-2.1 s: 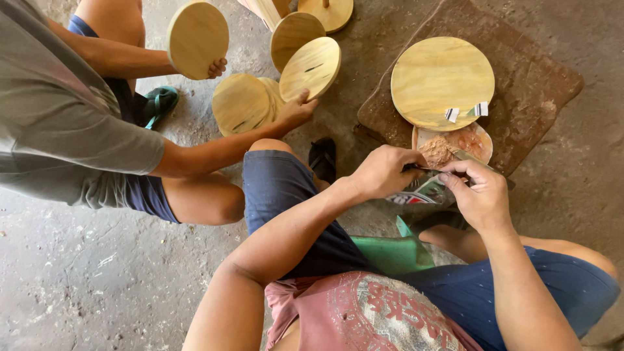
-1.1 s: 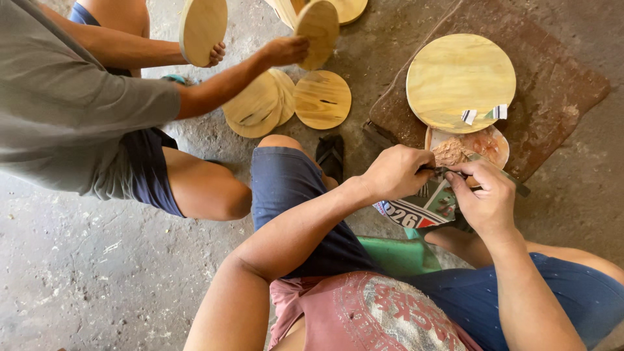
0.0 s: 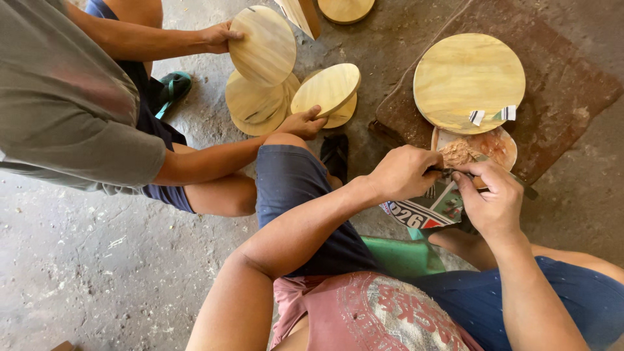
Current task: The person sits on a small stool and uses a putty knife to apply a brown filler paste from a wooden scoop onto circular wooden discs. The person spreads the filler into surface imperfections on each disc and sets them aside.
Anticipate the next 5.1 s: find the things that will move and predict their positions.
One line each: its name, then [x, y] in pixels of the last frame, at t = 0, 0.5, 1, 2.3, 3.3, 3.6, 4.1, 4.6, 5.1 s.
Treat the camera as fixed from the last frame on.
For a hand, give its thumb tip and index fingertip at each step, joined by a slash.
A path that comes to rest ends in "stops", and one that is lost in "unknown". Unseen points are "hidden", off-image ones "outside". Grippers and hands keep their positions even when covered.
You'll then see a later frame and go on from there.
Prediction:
large round wooden disc: [469, 83] [469, 83] [469, 83] [480, 81] [523, 46] [527, 52] [521, 47] [519, 50] [511, 54]
printed calendar paper sheet: [425, 207] [426, 195] [411, 221] [400, 174] stops
small torn paper scrap: hidden hidden hidden [521, 137] [567, 92] [521, 86] [505, 79] [510, 81] [502, 93]
left hand: [436, 175]/[438, 168] [433, 172]/[438, 169] [439, 183]/[443, 178] [410, 126]/[445, 89] [471, 73]/[479, 59] [474, 86]/[483, 69] [477, 92]/[493, 68] [475, 94]/[489, 73] [470, 102]/[489, 82]
right hand: [458, 174]/[462, 167] [452, 176]/[456, 168] [451, 185]/[453, 175] [523, 132]/[523, 130] [571, 97]/[577, 89] [530, 89]/[539, 83] [514, 81]/[518, 83] [549, 81]/[562, 81] [506, 94]/[509, 86]

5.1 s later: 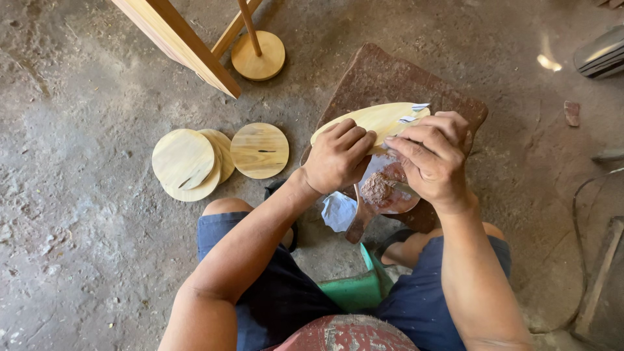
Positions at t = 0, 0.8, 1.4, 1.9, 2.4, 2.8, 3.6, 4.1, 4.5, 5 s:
large round wooden disc: [375, 123] [387, 144] [393, 151] [389, 153] [384, 150] [375, 139] [350, 106] [310, 95] [314, 104] [335, 116]
metal putty knife: [413, 192] [413, 192] [413, 192] [413, 192] [413, 192] [413, 192] [413, 192] [413, 188] [411, 165] [409, 135]
small torn paper scrap: [387, 144] [390, 160] [392, 155] [391, 153] [368, 127] [352, 109] [292, 72] [267, 65] [280, 72] [304, 78]
left hand: [367, 152]/[375, 137] [370, 171]/[376, 151] [378, 165]/[388, 146] [372, 164]/[384, 144] [361, 160]/[379, 143] [349, 133]/[343, 109] [299, 97]/[288, 78] [277, 87]/[264, 71] [286, 93]/[275, 77] [306, 101]/[297, 87]
right hand: [390, 145]/[388, 140] [383, 172]/[388, 153] [391, 154]/[389, 141] [397, 167]/[400, 147] [391, 157]/[383, 148] [429, 144]/[462, 117] [435, 134]/[442, 127] [434, 194]/[433, 189] [422, 179]/[420, 163] [421, 148]/[420, 138]

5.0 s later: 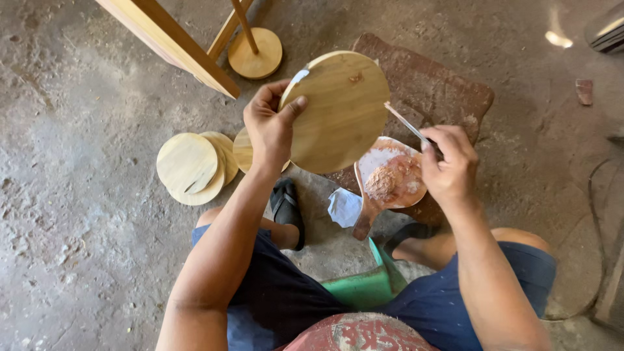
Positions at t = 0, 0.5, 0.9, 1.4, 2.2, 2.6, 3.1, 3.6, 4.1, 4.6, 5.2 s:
large round wooden disc: [334, 112] [358, 130] [359, 136] [362, 136] [361, 137] [362, 138] [356, 140] [367, 138] [368, 143] [326, 131] [352, 156]
metal putty knife: [411, 128] [405, 112] [413, 116] [410, 114] [404, 118] [402, 117] [425, 114] [408, 120] [386, 125] [450, 190] [481, 179]
small torn paper scrap: [300, 75] [323, 88] [325, 91] [327, 94] [328, 91] [328, 94] [318, 96] [324, 104] [330, 107] [338, 157] [357, 212]
left hand: [304, 99]/[294, 85] [324, 113]/[320, 103] [327, 114]/[323, 105] [329, 117]/[326, 107] [328, 116]/[326, 106] [329, 117]/[327, 109] [321, 115]/[320, 109] [330, 125]/[329, 119] [335, 129]/[334, 123] [308, 151]/[314, 140] [327, 202]/[345, 191]
right hand: [425, 140]/[423, 129] [415, 126]/[412, 110] [425, 131]/[424, 116] [426, 129]/[421, 116] [421, 128]/[414, 117] [417, 131]/[411, 116] [443, 123]/[438, 115] [413, 135]/[414, 116] [395, 142]/[394, 123] [460, 200]/[458, 189] [482, 173]/[459, 176]

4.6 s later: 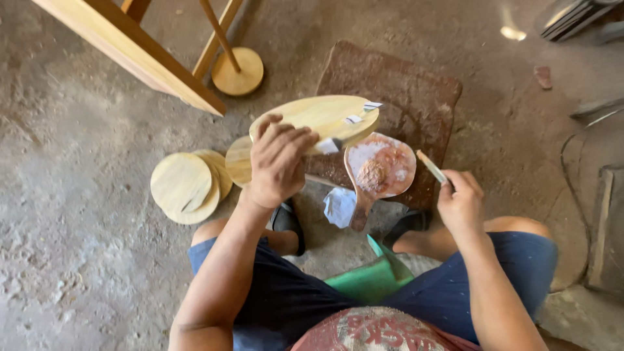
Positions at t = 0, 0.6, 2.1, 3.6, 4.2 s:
large round wooden disc: [315, 124] [341, 140] [298, 118] [359, 160] [360, 166]
metal putty knife: [434, 170] [452, 149] [396, 189] [395, 137] [422, 130]
small torn paper scrap: [329, 146] [352, 190] [253, 102] [317, 122] [318, 124]
left hand: [301, 145]/[306, 133] [324, 186]/[339, 171] [266, 117]/[258, 117] [322, 141]/[321, 136] [322, 144]/[323, 136]
right hand: [445, 180]/[441, 171] [459, 150]/[440, 157] [406, 199]/[400, 192] [413, 150]/[400, 137] [427, 145]/[418, 133]

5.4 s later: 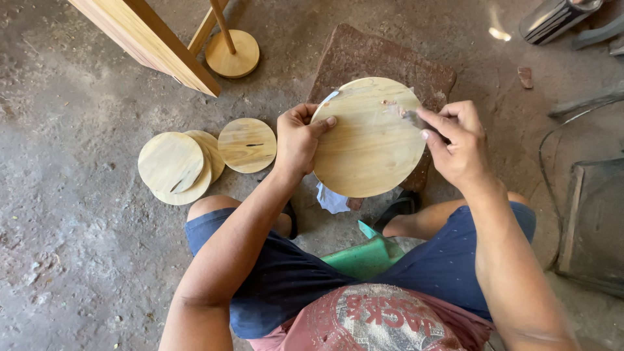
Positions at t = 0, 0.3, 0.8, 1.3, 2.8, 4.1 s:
large round wooden disc: [369, 137] [370, 138] [364, 141] [365, 135] [374, 127] [348, 109]
metal putty knife: [413, 117] [410, 109] [420, 109] [406, 108] [403, 104] [373, 93]
small torn paper scrap: [331, 96] [334, 96] [333, 99] [333, 97] [328, 98] [300, 84]
left hand: [333, 118]/[330, 112] [336, 118]/[332, 115] [334, 121]/[333, 117] [334, 118]/[331, 115] [333, 118]/[327, 118] [305, 102]/[299, 102]
right hand: [423, 134]/[421, 112] [428, 122]/[418, 105] [433, 117]/[422, 103] [426, 124]/[414, 107] [413, 129]/[414, 107] [384, 104]/[386, 89]

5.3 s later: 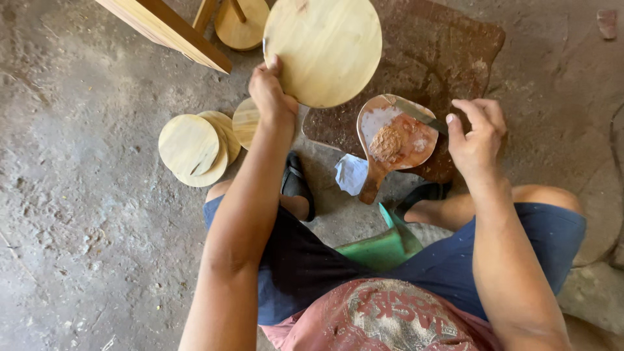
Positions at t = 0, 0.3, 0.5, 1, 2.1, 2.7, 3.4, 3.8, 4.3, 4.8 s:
large round wooden disc: [323, 47] [324, 66] stops
printed calendar paper sheet: [351, 175] [351, 175] [351, 175] [351, 175] [326, 173] [300, 183] [331, 270] [329, 255] [304, 189] [280, 152]
left hand: [273, 57]/[276, 62] [289, 76]/[285, 81] [293, 87]/[291, 90] [252, 99]/[262, 106] [316, 176]/[310, 180] [269, 168]/[273, 160] [335, 213]/[325, 193] [332, 190]/[336, 185] [330, 114]/[330, 116] [321, 104]/[321, 102]
right hand: [451, 116]/[456, 105] [431, 128]/[433, 112] [422, 133]/[422, 116] [421, 136]/[421, 120] [414, 138]/[419, 129] [354, 196]/[361, 172] [347, 201]/[344, 190] [350, 190]/[347, 183] [334, 122]/[333, 120] [320, 83]/[325, 80]

